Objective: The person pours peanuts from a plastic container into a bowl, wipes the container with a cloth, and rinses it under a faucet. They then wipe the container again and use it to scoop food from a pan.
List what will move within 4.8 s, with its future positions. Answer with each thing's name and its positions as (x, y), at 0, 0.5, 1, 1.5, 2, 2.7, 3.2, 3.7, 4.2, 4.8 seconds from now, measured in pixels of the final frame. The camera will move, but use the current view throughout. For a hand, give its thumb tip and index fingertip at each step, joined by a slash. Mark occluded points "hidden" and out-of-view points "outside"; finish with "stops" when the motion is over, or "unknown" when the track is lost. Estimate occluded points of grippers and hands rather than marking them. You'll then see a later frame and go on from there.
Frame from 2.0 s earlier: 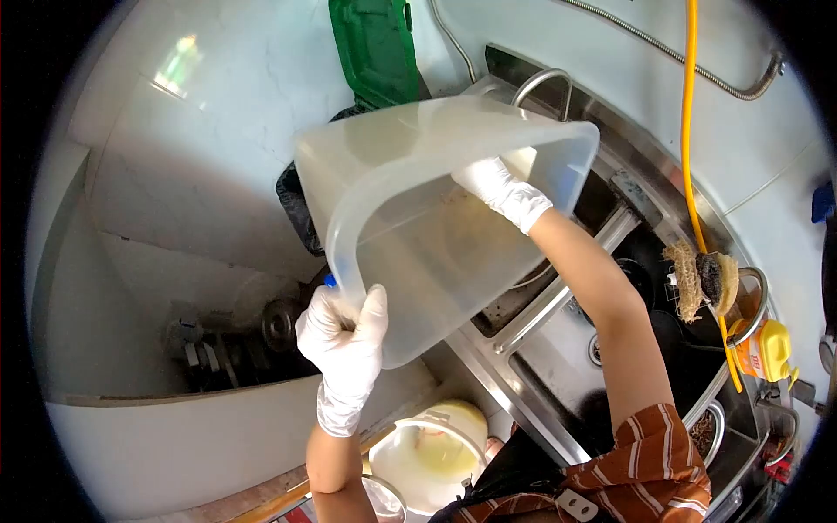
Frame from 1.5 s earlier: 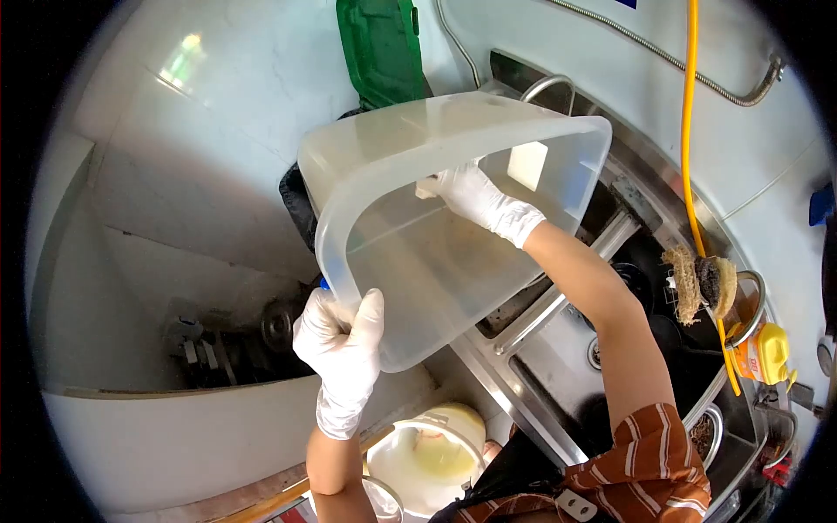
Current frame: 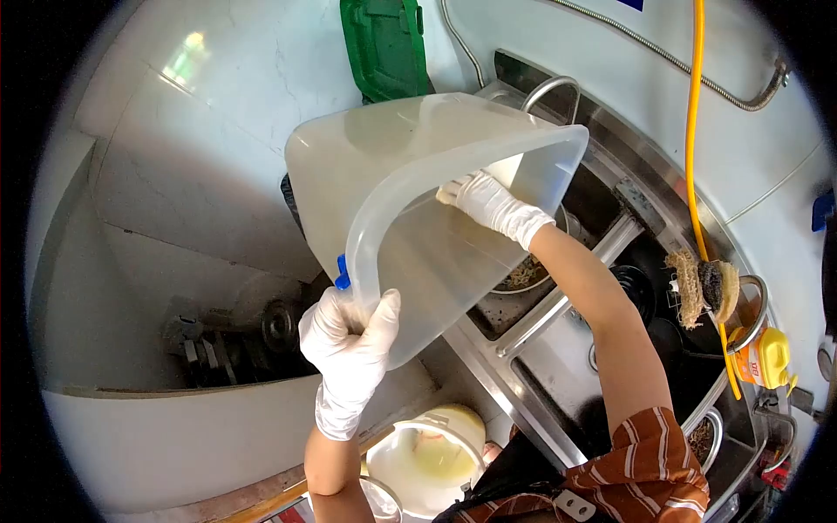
large translucent plastic container: (421, 212) (425, 182) (406, 178) (421, 201) (433, 229) (416, 221) (369, 212) (393, 216) (387, 230) (390, 238)
small crumpled white cloth: (446, 195) (457, 191) (467, 188) (488, 223) (505, 253) (515, 253) (522, 253) (447, 202) (442, 196) (436, 187)
left hand: (393, 293)/(371, 319) (415, 272)/(403, 288) (402, 252)/(381, 269) (404, 300)/(389, 327) (418, 295)/(402, 312) (404, 311)/(388, 333) (362, 282)/(353, 299) (378, 296)/(363, 314) (363, 317)/(350, 343) (344, 320)/(336, 348)
right hand: (465, 199)/(450, 193) (474, 196)/(477, 195) (467, 187)/(470, 186) (460, 185)/(458, 181) (508, 263)/(507, 260) (449, 205)/(446, 203) (525, 249)/(522, 248) (447, 186)/(442, 176) (400, 207)/(401, 200) (435, 178)/(433, 179)

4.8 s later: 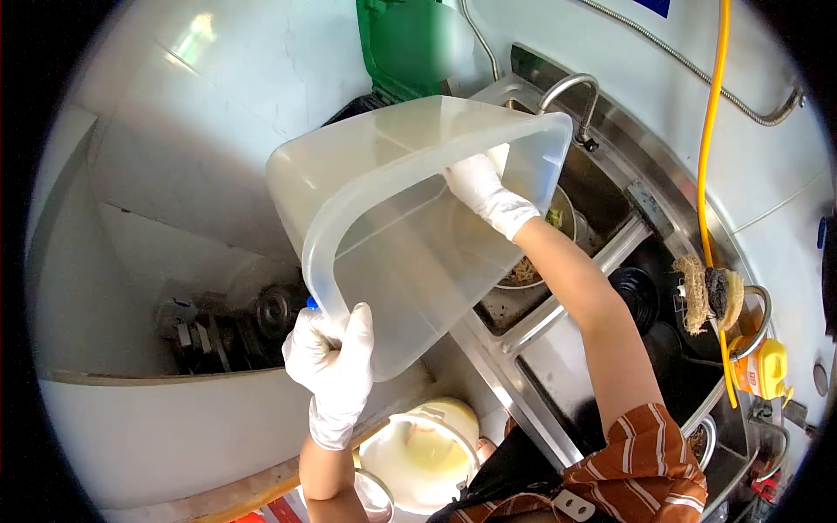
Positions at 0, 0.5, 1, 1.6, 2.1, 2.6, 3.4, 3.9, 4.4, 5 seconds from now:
large translucent plastic container: (413, 222) (434, 225) (440, 227) (424, 237) (418, 228) (421, 237) (413, 228) (363, 206) (365, 215) (382, 220)
small crumpled white cloth: (451, 175) (449, 155) (432, 174) (413, 196) (418, 208) (444, 229) (445, 203) (507, 222) (502, 230) hidden
left hand: (359, 309)/(348, 339) (350, 292)/(340, 325) (350, 288)/(341, 316) (335, 294)/(328, 323) (325, 291)/(317, 323) (326, 293)/(317, 326) (376, 306)/(362, 333) (354, 278)/(342, 284) (357, 288)/(344, 301) (357, 315)/(338, 344)
right hand: (451, 166)/(448, 167) (446, 139)/(446, 136) (457, 121)/(447, 118) (426, 214)/(417, 208) (431, 218)/(431, 218) (459, 240)/(449, 238) (454, 207)/(452, 206) (515, 227)/(513, 219) (503, 232)/(499, 229) (433, 199)/(430, 198)

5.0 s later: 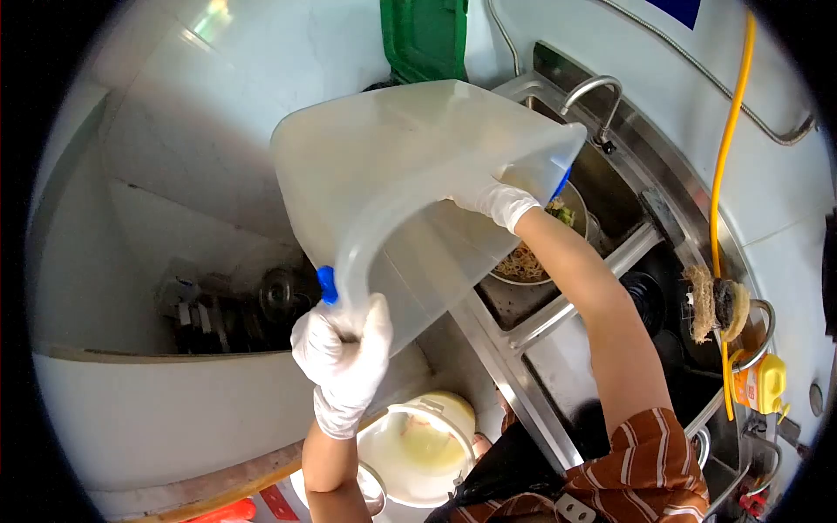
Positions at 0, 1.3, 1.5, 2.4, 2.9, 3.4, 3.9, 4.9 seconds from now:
large translucent plastic container: (412, 203) (396, 193) (377, 195) (367, 204) (394, 220) (324, 206) (337, 251) (318, 419)
small crumpled white cloth: hidden (537, 240) (515, 215) (508, 206) (485, 204) (553, 232) (571, 227) (456, 360)
left hand: (380, 300)/(358, 329) (357, 281)/(345, 312) (341, 285)/(331, 316) (342, 293)/(328, 322) (350, 296)/(337, 319) (259, 281)/(268, 298) (238, 327)/(249, 345) (253, 449)/(258, 467)
right hand: (452, 189)/(449, 187) (528, 243)/(537, 239) (510, 216)/(515, 221) (511, 207)/(514, 206) (494, 218)/(492, 210) (552, 232)/(558, 234) (573, 218)/(567, 213) (460, 370)/(449, 345)

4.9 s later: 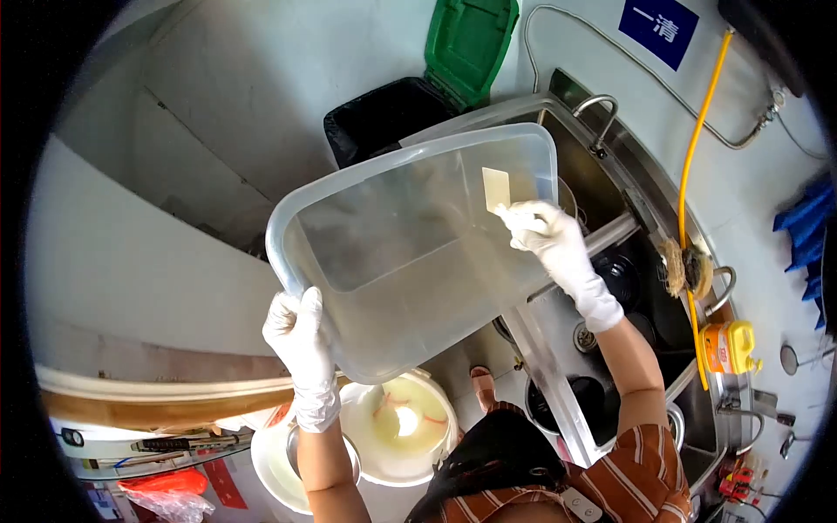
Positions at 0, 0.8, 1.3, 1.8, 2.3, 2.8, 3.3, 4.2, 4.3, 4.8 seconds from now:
large translucent plastic container: (413, 246) (359, 516) (403, 434) (481, 251) (494, 159) (469, 127) (486, 114) (453, 338) (431, 404) outside
small crumpled white cloth: (519, 224) (440, 313) (460, 272) (480, 220) (474, 179) (502, 185) (488, 161) hidden hidden hidden
left hand: (314, 291)/(311, 314) (289, 512)/(290, 521) (322, 446)/(320, 464) (400, 284)/(381, 320) (466, 194)/(436, 230) (461, 164)/(451, 180) (472, 152)/(461, 162) (333, 407)/(340, 400) (325, 465)/(328, 452) outside
right hand: (521, 233)/(516, 211) (446, 325)/(440, 325) (462, 276)/(464, 273) (490, 234)/(487, 233) (476, 184)/(471, 183) (514, 191)/(509, 193) (498, 169)/(493, 168) (579, 268)/(570, 267) (570, 297)/(561, 295) (443, 444)/(434, 447)

